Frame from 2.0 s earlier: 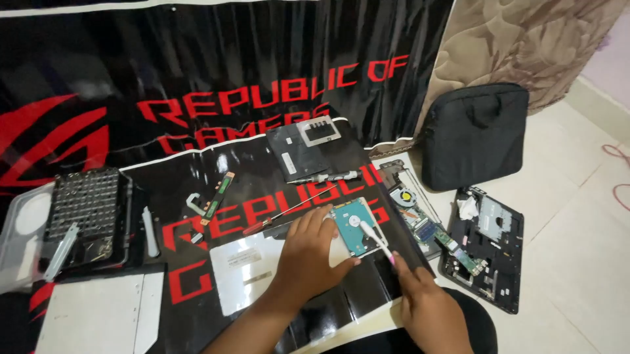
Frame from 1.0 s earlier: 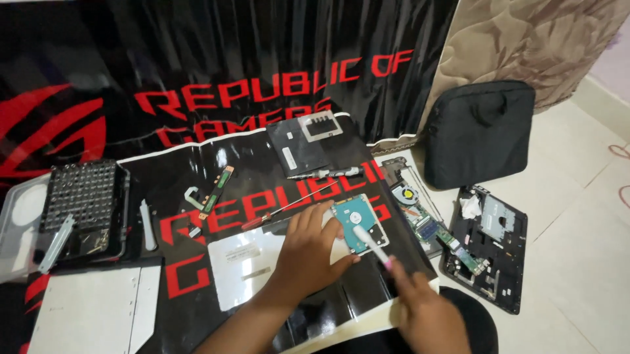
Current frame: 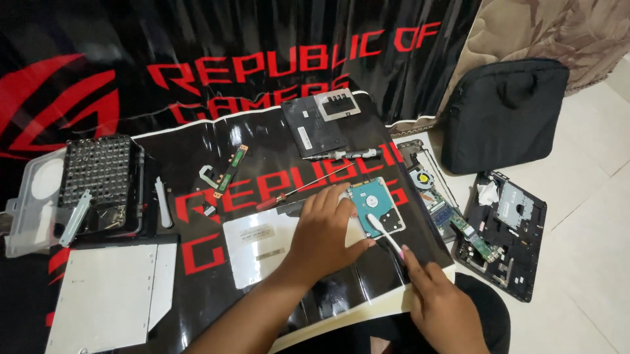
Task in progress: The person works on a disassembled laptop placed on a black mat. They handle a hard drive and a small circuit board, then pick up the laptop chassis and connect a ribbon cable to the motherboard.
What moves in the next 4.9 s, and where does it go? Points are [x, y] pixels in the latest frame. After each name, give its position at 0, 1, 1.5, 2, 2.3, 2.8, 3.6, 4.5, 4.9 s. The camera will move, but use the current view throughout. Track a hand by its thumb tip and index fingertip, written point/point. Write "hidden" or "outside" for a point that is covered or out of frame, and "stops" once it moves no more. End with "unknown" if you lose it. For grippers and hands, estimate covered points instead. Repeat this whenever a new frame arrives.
white and pink toothbrush: [392, 241] [395, 243] [397, 249] [411, 238] [408, 219] [381, 195] [383, 195] [372, 210] [370, 205]
right hand: [418, 296]/[404, 249] [415, 294]/[410, 253] [417, 303]/[411, 261] [434, 286]/[428, 248] [442, 264]/[425, 226] [414, 231]/[395, 200] [414, 237]/[398, 201] [406, 253]/[389, 216] [404, 247]/[385, 211]

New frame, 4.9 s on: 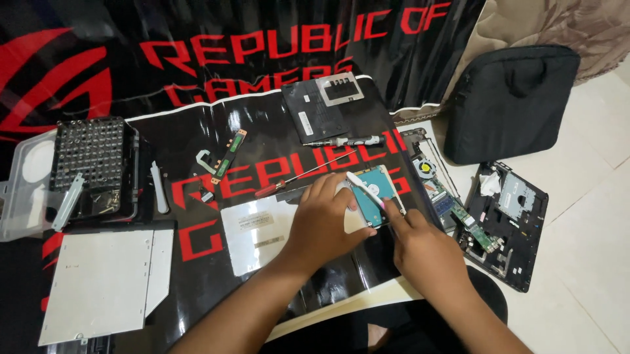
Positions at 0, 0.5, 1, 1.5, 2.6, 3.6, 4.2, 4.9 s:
white and pink toothbrush: [371, 195] [392, 243] [404, 237] [417, 232] [400, 188] [372, 202] [388, 236] [402, 237]
left hand: [371, 232]/[350, 210] [369, 234]/[351, 207] [369, 234]/[347, 208] [369, 235]/[345, 210] [365, 230]/[347, 203] [373, 231]/[343, 183] [369, 236]/[342, 206] [371, 236]/[341, 210]
right hand: [405, 237]/[387, 201] [420, 299]/[407, 253] [420, 290]/[416, 248] [436, 286]/[428, 245] [419, 234]/[411, 198] [399, 245]/[387, 209] [416, 292]/[400, 242] [427, 292]/[415, 246]

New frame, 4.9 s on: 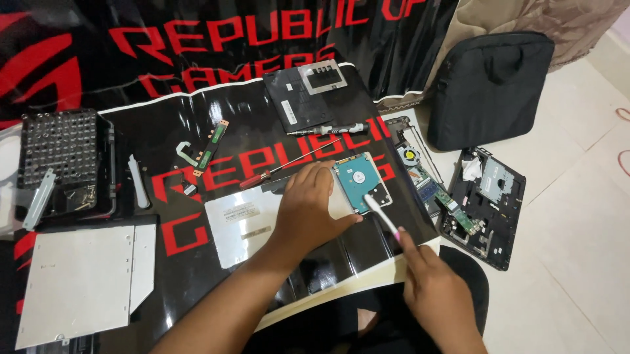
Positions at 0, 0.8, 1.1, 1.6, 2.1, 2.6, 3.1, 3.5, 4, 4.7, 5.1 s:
white and pink toothbrush: [389, 222] [399, 208] [373, 222] [381, 230] [406, 218] [463, 230] hidden hidden hidden hidden hidden
hard drive with teal circuit board: [357, 185] [358, 185] [357, 187] [363, 193] [348, 205] [279, 252] [267, 251] [266, 251] [257, 250] [254, 247] [237, 240]
left hand: [358, 222]/[328, 197] [358, 223]/[329, 196] [355, 214]/[332, 187] [355, 224]/[337, 181] [337, 242]/[323, 182] [286, 293]/[257, 236] [284, 298]/[253, 225] [284, 294]/[259, 225] [280, 289]/[257, 223] [277, 286]/[248, 222] [266, 284]/[227, 221]
right hand: [414, 275]/[401, 230] [408, 261]/[405, 246] [436, 263]/[413, 252] [439, 260]/[437, 282] [416, 236]/[412, 224] [477, 217]/[473, 212] [473, 222]/[473, 217] [400, 211]/[392, 189] [310, 192]/[301, 187] [308, 163]/[303, 159] [306, 165]/[300, 162]

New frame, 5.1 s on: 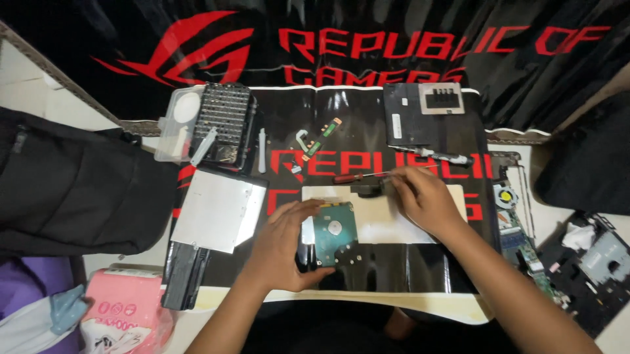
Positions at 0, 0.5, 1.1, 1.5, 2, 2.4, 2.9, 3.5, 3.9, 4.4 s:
hard drive with teal circuit board: [331, 235] [272, 224] [288, 224] [293, 222] [293, 215] stops
silver-backed laptop keyboard with ribbon cable: [382, 214] [386, 216] [395, 220] stops
left hand: [334, 270]/[320, 211] [274, 253]/[264, 197] [285, 259]/[281, 193] [307, 252]/[307, 214] [323, 255]/[327, 223] [320, 253]/[323, 223] [331, 263]/[338, 239] [343, 265]/[349, 238] stops
right hand: [396, 182]/[391, 177] [392, 231]/[389, 191] [400, 240]/[397, 194] [420, 247]/[427, 205] [394, 246]/[384, 236] [387, 240]/[382, 234] [437, 239]/[454, 221] [434, 240]/[447, 216] [434, 240]/[446, 216] [443, 236]/[464, 213]

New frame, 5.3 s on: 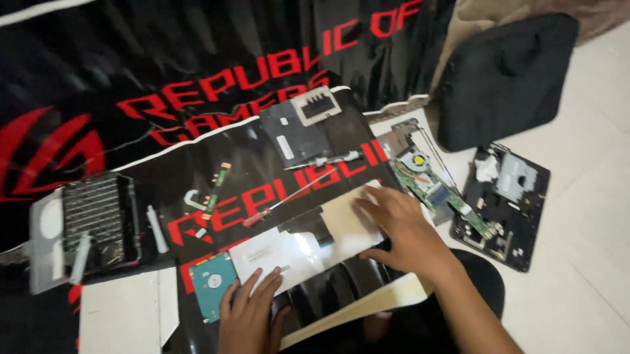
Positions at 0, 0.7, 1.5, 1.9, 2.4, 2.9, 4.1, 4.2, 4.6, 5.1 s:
hard drive with teal circuit board: [215, 285] [215, 285] [227, 271] [225, 262] [363, 289] [446, 234] [422, 174] stops
silver-backed laptop keyboard with ribbon cable: [309, 241] [337, 248] [434, 179] [419, 173] [435, 186] stops
left hand: [286, 306]/[281, 278] [289, 311]/[281, 281] [212, 281]/[222, 250] [223, 268]/[223, 249] [379, 320]/[362, 240] [432, 316]/[425, 249] [334, 313]/[310, 272] [331, 309]/[312, 274] [320, 307]/[308, 305] [329, 317]/[312, 303]
right hand: [361, 257]/[354, 202] [385, 268]/[366, 210] [441, 208]/[472, 168] [431, 197]/[450, 170] [426, 257]/[412, 248] [465, 246]/[459, 237] [462, 184]/[455, 181] [498, 195]/[494, 194] [507, 252]/[500, 247] [504, 257]/[503, 250]

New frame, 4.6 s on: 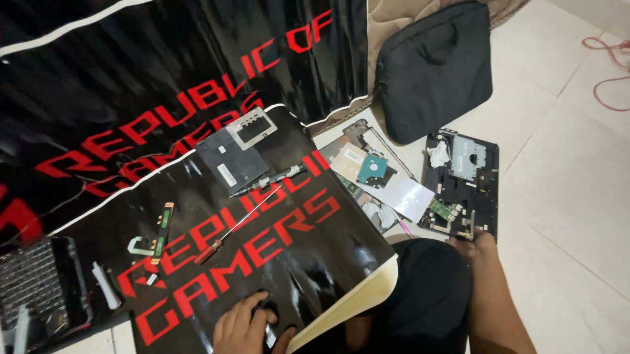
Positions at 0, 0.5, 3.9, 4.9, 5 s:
black laptop chassis: [461, 187] [464, 193] hidden [219, 336] outside
red-handled screwdriver: [228, 232] [228, 232] [90, 252] [81, 260] [81, 260]
left hand: [286, 327]/[274, 327] [296, 335]/[277, 325] [90, 262]/[79, 247] [167, 352]/[156, 352] outside

